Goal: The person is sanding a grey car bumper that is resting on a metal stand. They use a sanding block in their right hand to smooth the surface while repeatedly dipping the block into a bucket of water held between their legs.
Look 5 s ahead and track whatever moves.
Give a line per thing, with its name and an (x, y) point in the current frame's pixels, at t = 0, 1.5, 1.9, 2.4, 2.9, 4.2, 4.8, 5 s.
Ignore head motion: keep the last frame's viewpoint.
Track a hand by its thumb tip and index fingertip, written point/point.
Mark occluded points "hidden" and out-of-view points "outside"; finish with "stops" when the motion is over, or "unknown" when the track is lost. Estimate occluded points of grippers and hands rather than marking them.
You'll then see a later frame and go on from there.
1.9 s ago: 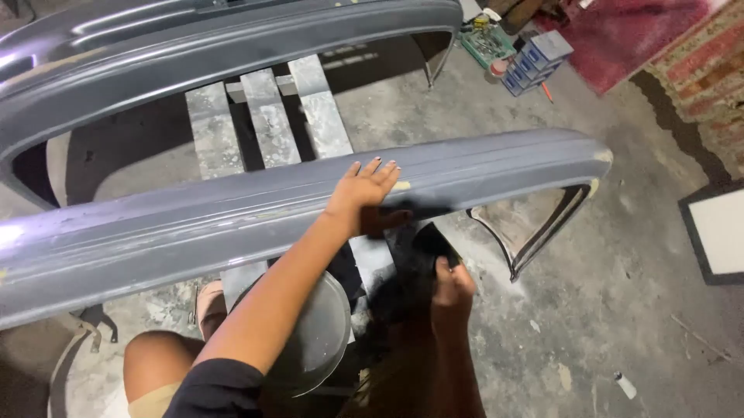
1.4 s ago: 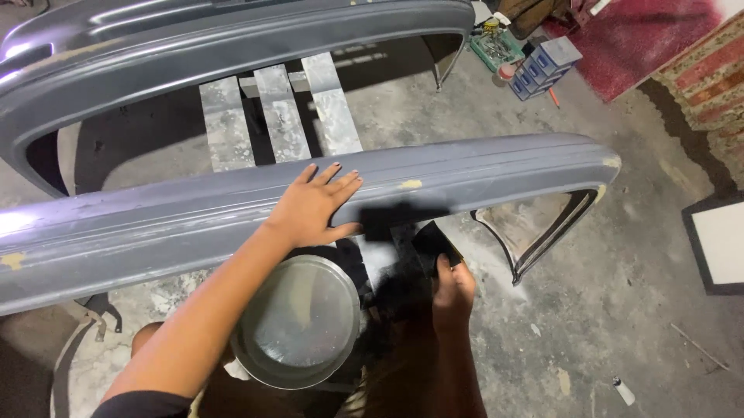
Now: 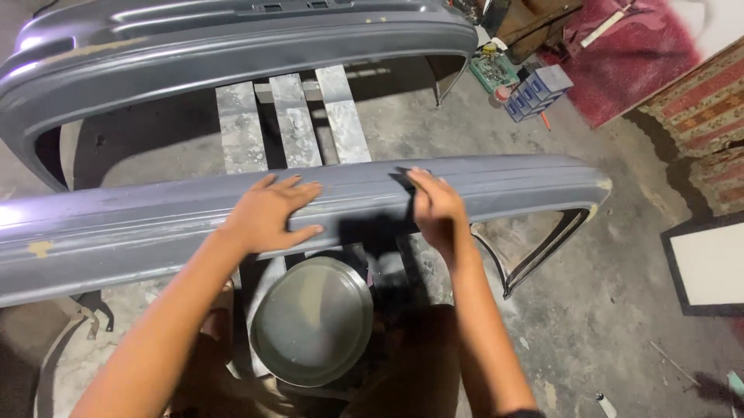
black and yellow sanding block: (410, 183) (388, 194) (368, 200) (300, 200) (297, 201) (456, 237) (469, 274) (475, 273)
left hand: (317, 231)/(321, 191) (289, 229)/(292, 187) (288, 230)/(272, 169) (282, 231)/(262, 156) (284, 227)/(265, 157) (313, 240)/(314, 192) (404, 227)/(410, 181) (426, 228)/(428, 177)
right hand: (421, 187)/(408, 175) (386, 183)/(375, 181) (362, 188)/(352, 179) (269, 229)/(276, 190) (267, 211)/(267, 191) (464, 244)/(454, 223) (482, 274)/(472, 254) (490, 276)/(476, 256)

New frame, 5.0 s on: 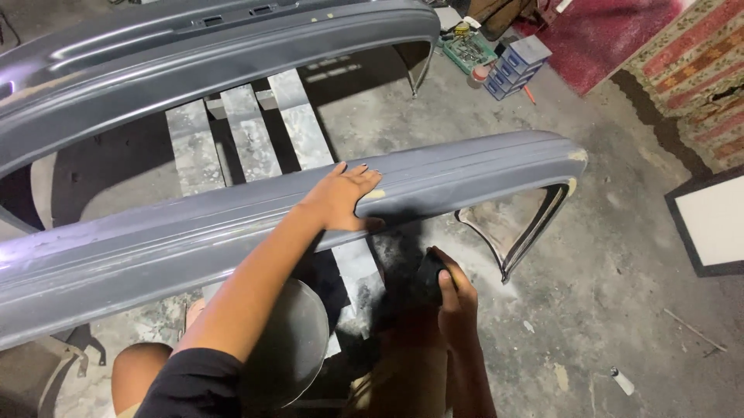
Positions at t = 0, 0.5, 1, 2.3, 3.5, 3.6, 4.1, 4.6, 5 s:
black and yellow sanding block: (431, 271) (406, 271) (370, 307) (351, 248) (234, 262) (218, 254) (192, 253) (219, 248) (192, 257)
left hand: (381, 227)/(381, 174) (290, 249)/(295, 198) (184, 298)/(187, 260) (187, 315)/(185, 272) (210, 290)/(199, 275) (198, 285)/(198, 275) (173, 283)/(192, 286) (175, 278)/(186, 303) (193, 278)/(201, 297)
right hand: (445, 272)/(432, 251) (412, 273)/(403, 251) (381, 300)/(369, 277) (354, 238)/(340, 227) (217, 268)/(233, 251) (200, 264)/(219, 249) (163, 265)/(194, 257) (189, 258)/(226, 248) (157, 258)/(196, 255)

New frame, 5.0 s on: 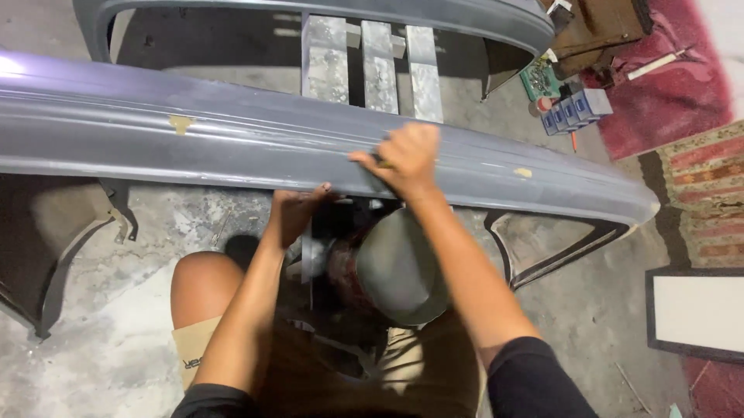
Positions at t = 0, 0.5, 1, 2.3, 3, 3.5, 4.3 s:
black and yellow sanding block: (382, 161) (357, 169) (347, 170) (415, 179) (416, 178) (355, 161) (410, 169)
left hand: (338, 183)/(332, 203) (325, 190)/(324, 197) (339, 184)/(334, 199) (313, 180)/(315, 213) (314, 174)/(331, 192) (286, 158)/(329, 173) (290, 166)/(312, 169)
right hand: (352, 150)/(386, 161) (327, 155)/(358, 164) (314, 166)/(350, 164) (381, 182)/(414, 170) (380, 172)/(419, 171) (317, 161)/(357, 156) (376, 158)/(412, 162)

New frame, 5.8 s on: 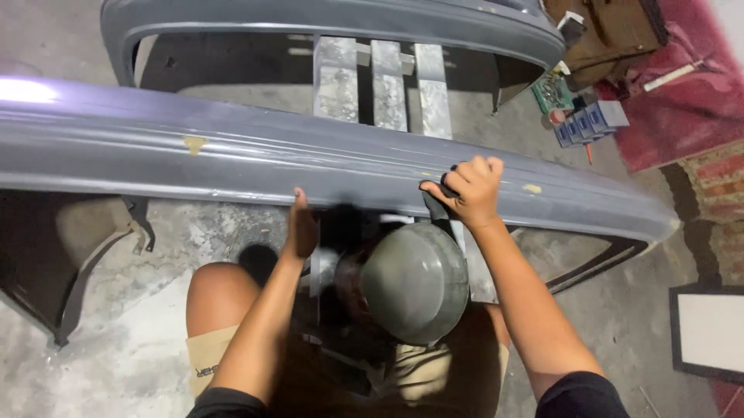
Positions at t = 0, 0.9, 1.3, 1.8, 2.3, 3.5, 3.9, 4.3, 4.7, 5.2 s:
black and yellow sanding block: (445, 192) (381, 194) (426, 194) (340, 177) (482, 256) (435, 281) (430, 281) (431, 280) (425, 277) (422, 275)
left hand: (296, 188)/(310, 194) (311, 172)/(320, 182) (299, 171)/(321, 186) (295, 175)/(321, 179) (339, 220)/(334, 235) (393, 174)/(372, 105) (352, 170)/(325, 101) (395, 175)/(385, 113) (333, 159)/(306, 99) (412, 179)/(411, 126)
right hand: (424, 180)/(453, 189) (354, 199)/(379, 191) (393, 193)/(426, 191) (316, 168)/(350, 172) (457, 239)/(471, 260) (417, 266)/(434, 275) (414, 265)/(430, 272) (413, 267)/(432, 273) (410, 264)/(430, 272) (410, 269)/(425, 275)

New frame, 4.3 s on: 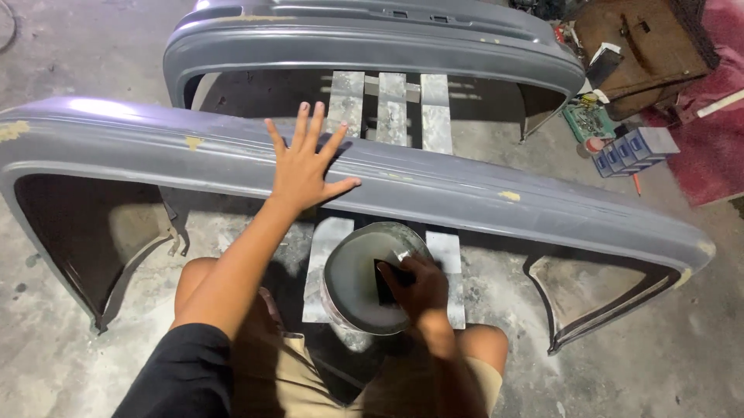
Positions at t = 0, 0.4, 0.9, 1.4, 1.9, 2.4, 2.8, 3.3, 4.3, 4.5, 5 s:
black and yellow sanding block: (394, 280) (392, 278) (392, 277) (393, 277) (402, 274) (403, 276) (402, 272) (400, 277) (444, 253) (421, 199) (349, 171)
left hand: (361, 178)/(348, 122) (303, 161)/(277, 110) (378, 183)/(375, 134) (338, 176)/(331, 131) (346, 178)/(330, 145) (356, 180)/(325, 149) (357, 182)/(327, 147) (366, 185)/(329, 155) (320, 174)/(321, 142) (332, 179)/(319, 138) (311, 137)/(316, 119)
right hand: (375, 265)/(398, 274) (376, 264)/(398, 273) (380, 270)/(396, 278) (377, 275)/(395, 277) (385, 267)/(400, 269) (386, 268)/(401, 269) (385, 267)/(398, 266) (387, 266)/(397, 266) (426, 242)/(428, 238) (404, 195)/(416, 193) (327, 177)/(353, 165)

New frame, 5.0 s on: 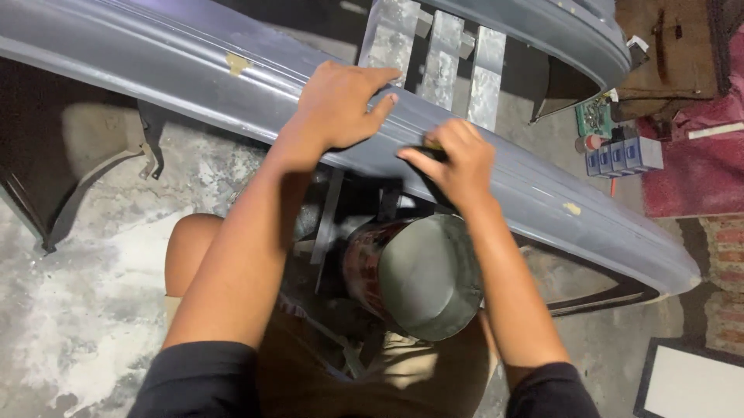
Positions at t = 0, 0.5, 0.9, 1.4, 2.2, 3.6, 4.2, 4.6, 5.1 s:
black and yellow sanding block: (429, 153) (415, 139) (431, 146) (413, 141) (453, 161) (445, 161) (436, 152) (440, 164) (420, 156)
left hand: (393, 98)/(399, 73) (390, 100)/(372, 105) (379, 92)/(363, 106) (375, 88)/(362, 100) (374, 88)/(362, 98) (370, 90)/(361, 96) (371, 90)/(358, 101) (367, 90)/(355, 100) (369, 95)/(360, 92)
right hand: (400, 155)/(435, 148) (387, 154)/(434, 142) (397, 160)/(440, 143) (386, 149)/(432, 139) (415, 164)/(464, 162) (412, 167)/(450, 160) (401, 163)/(444, 157) (409, 166)/(452, 163) (392, 152)/(435, 162)

